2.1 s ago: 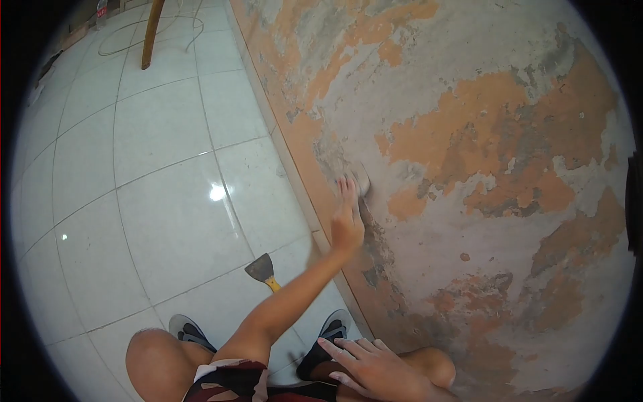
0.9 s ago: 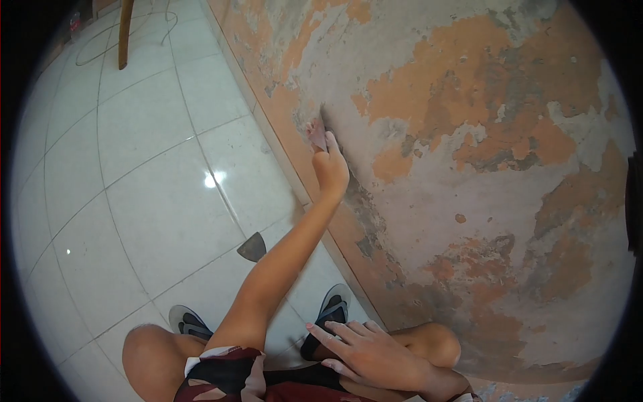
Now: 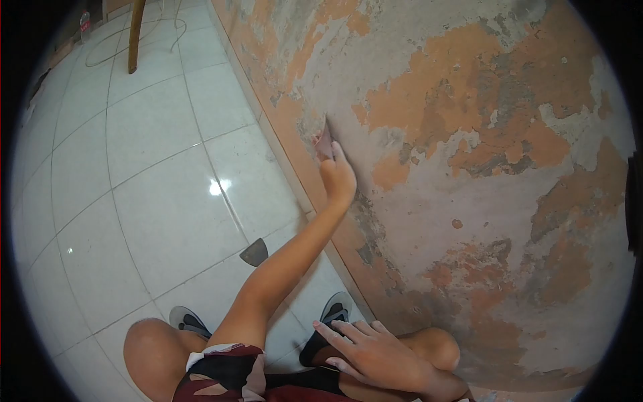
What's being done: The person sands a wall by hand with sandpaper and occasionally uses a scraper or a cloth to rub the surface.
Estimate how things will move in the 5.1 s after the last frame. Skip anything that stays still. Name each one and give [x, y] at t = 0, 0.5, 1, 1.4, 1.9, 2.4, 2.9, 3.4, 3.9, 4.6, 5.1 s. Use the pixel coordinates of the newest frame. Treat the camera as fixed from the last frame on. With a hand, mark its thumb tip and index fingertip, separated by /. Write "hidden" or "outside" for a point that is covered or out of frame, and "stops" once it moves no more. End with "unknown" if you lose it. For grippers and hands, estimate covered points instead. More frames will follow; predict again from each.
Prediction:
folded sheet of sandpaper: [325, 143] [338, 167] [358, 163] [327, 159] [352, 161] [444, 175] [421, 162] [390, 171] [314, 162] [324, 163] [357, 167]
left hand: [350, 161]/[346, 153] [351, 171]/[335, 151] [375, 175]/[366, 150] [337, 163]/[332, 153] [365, 167]/[358, 152] [437, 200]/[448, 179] [408, 174]/[401, 138] [380, 183]/[375, 153] [348, 164]/[331, 142] [339, 168]/[326, 154] [358, 177]/[356, 153]
right hand: [332, 361]/[320, 323] [319, 367]/[303, 327] [316, 366]/[301, 327] [317, 368]/[302, 328] [310, 356]/[293, 318] [304, 354]/[288, 315] [299, 359]/[280, 322] [302, 355]/[286, 317] [304, 347]/[289, 311] [296, 347]/[281, 310] [299, 347]/[286, 311]

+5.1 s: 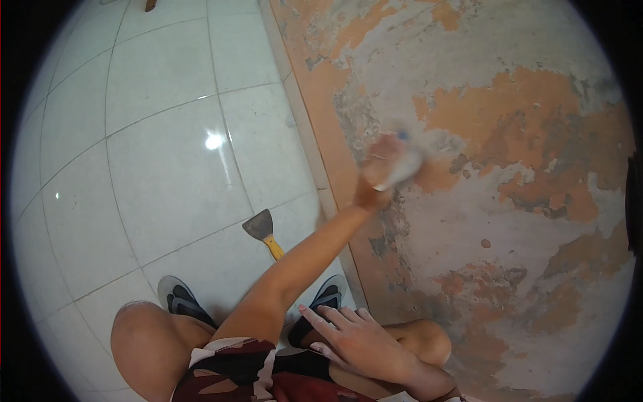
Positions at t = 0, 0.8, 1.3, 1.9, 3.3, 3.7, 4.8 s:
folded sheet of sandpaper: [399, 160] [377, 176] [348, 146] [394, 185] [376, 115] [401, 194] [393, 159]
left hand: [397, 170]/[402, 146] [375, 182]/[379, 160] [361, 160]/[355, 154] [384, 184]/[385, 158] [388, 135]/[374, 112] [402, 211]/[400, 183] [392, 174]/[386, 145]
right hand: [317, 346]/[308, 307] [325, 352]/[314, 314] [337, 365]/[327, 324] [340, 369]/[328, 330] [336, 377]/[327, 339] [335, 373]/[325, 334] [339, 362]/[331, 324]

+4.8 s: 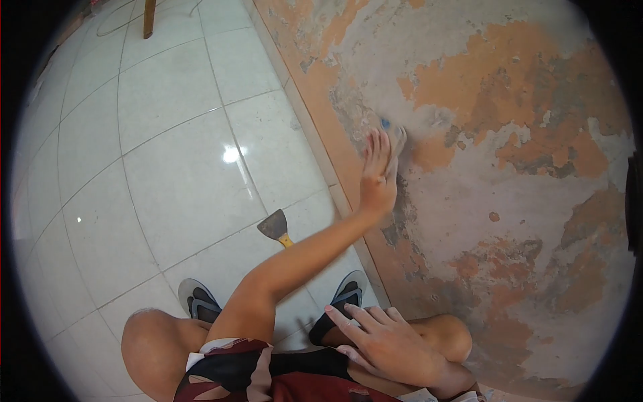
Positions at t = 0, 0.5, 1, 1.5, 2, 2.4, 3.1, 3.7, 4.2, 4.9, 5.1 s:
folded sheet of sandpaper: [390, 144] [377, 112] [366, 109] [381, 158] [387, 178] [355, 115] [382, 138] [397, 164] [391, 157] [378, 129] [370, 113]
left hand: [391, 158]/[380, 131] [387, 127]/[372, 101] [378, 125]/[363, 103] [388, 171]/[379, 147] [385, 190]/[379, 167] [364, 130]/[356, 125] [390, 154]/[379, 127] [401, 185]/[393, 158] [394, 174]/[382, 148] [390, 143]/[377, 119] [380, 125]/[365, 107]
right hand: [345, 349]/[334, 309] [333, 351]/[321, 307] [344, 360]/[330, 319] [344, 354]/[329, 312] [336, 351]/[325, 307] [338, 354]/[326, 314] [342, 361]/[327, 319] [340, 354]/[325, 314] [337, 349]/[325, 311] [334, 354]/[322, 312] [340, 349]/[329, 310]

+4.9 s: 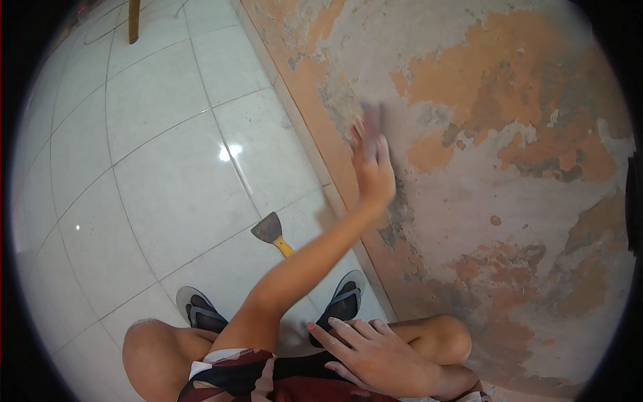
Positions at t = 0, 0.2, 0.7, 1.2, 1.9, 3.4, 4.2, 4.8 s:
folded sheet of sandpaper: [371, 128] [362, 110] [356, 108] [349, 104] [391, 167] [396, 167] [341, 103] [379, 149]
left hand: [384, 142]/[370, 117] [373, 123]/[357, 104] [371, 118]/[354, 101] [363, 116]/[348, 99] [395, 183]/[383, 155] [398, 188]/[392, 160] [363, 118]/[344, 98] [383, 161]/[370, 137]
right hand: [329, 366]/[316, 324] [336, 360]/[323, 322] [339, 357]/[326, 319] [335, 359]/[321, 321] [334, 353]/[322, 315] [329, 349]/[315, 313] [334, 369]/[317, 329] [336, 362]/[323, 321]

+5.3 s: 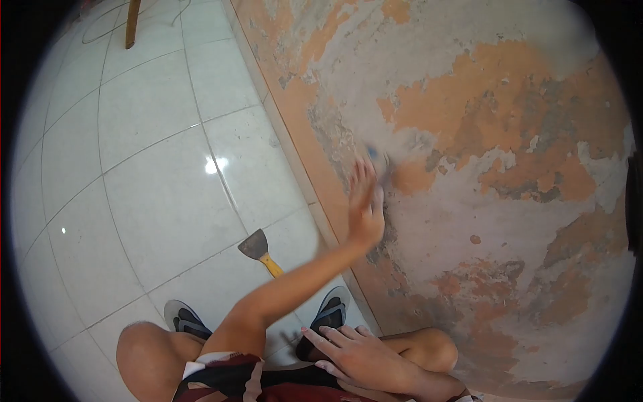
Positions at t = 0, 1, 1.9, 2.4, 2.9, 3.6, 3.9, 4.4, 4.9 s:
folded sheet of sandpaper: [375, 168] [367, 183] [348, 180] [355, 185] [359, 178] [365, 184] [368, 176] [368, 185] [373, 185]
left hand: [379, 189]/[371, 162] [377, 199]/[364, 175] [366, 189]/[350, 176] [370, 196]/[356, 184] [372, 190]/[358, 174] [377, 195]/[363, 178] [379, 190]/[362, 171] [378, 202]/[366, 181] [383, 200]/[368, 177]
right hand: [321, 365]/[310, 330] [329, 366]/[317, 329] [354, 359]/[348, 324] [351, 368]/[340, 331] [347, 362]/[339, 326] [349, 363]/[341, 325] [353, 357]/[346, 321] [357, 361]/[350, 325] [356, 362]/[344, 325]

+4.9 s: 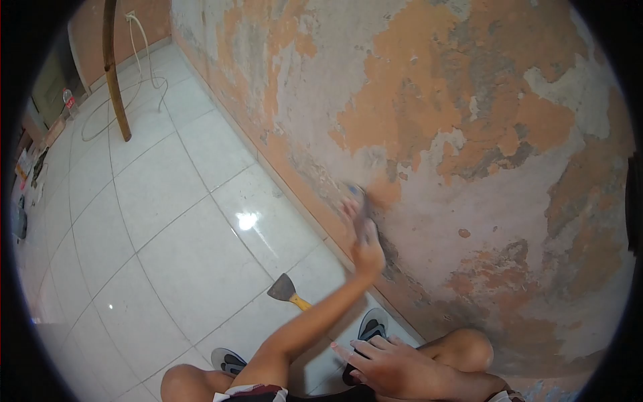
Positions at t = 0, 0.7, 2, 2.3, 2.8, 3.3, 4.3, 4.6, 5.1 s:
folded sheet of sandpaper: [358, 209] [357, 213] [347, 203] [305, 168] [315, 169] [308, 172] [316, 182] [389, 253] [396, 282]
left hand: [370, 221]/[353, 203] [366, 223]/[354, 206] [359, 214]/[344, 202] [323, 172]/[325, 174] [336, 180]/[336, 180] [328, 180]/[327, 176] [335, 187]/[340, 192] [393, 268]/[383, 247] [394, 288]/[391, 270]
right hand: [362, 378]/[345, 344] [356, 376]/[334, 346] [346, 392]/[326, 360] [342, 397]/[323, 365] [342, 396]/[322, 366] [342, 397]/[321, 367] [344, 394]/[325, 367] [345, 396]/[324, 366] [352, 389]/[337, 358]

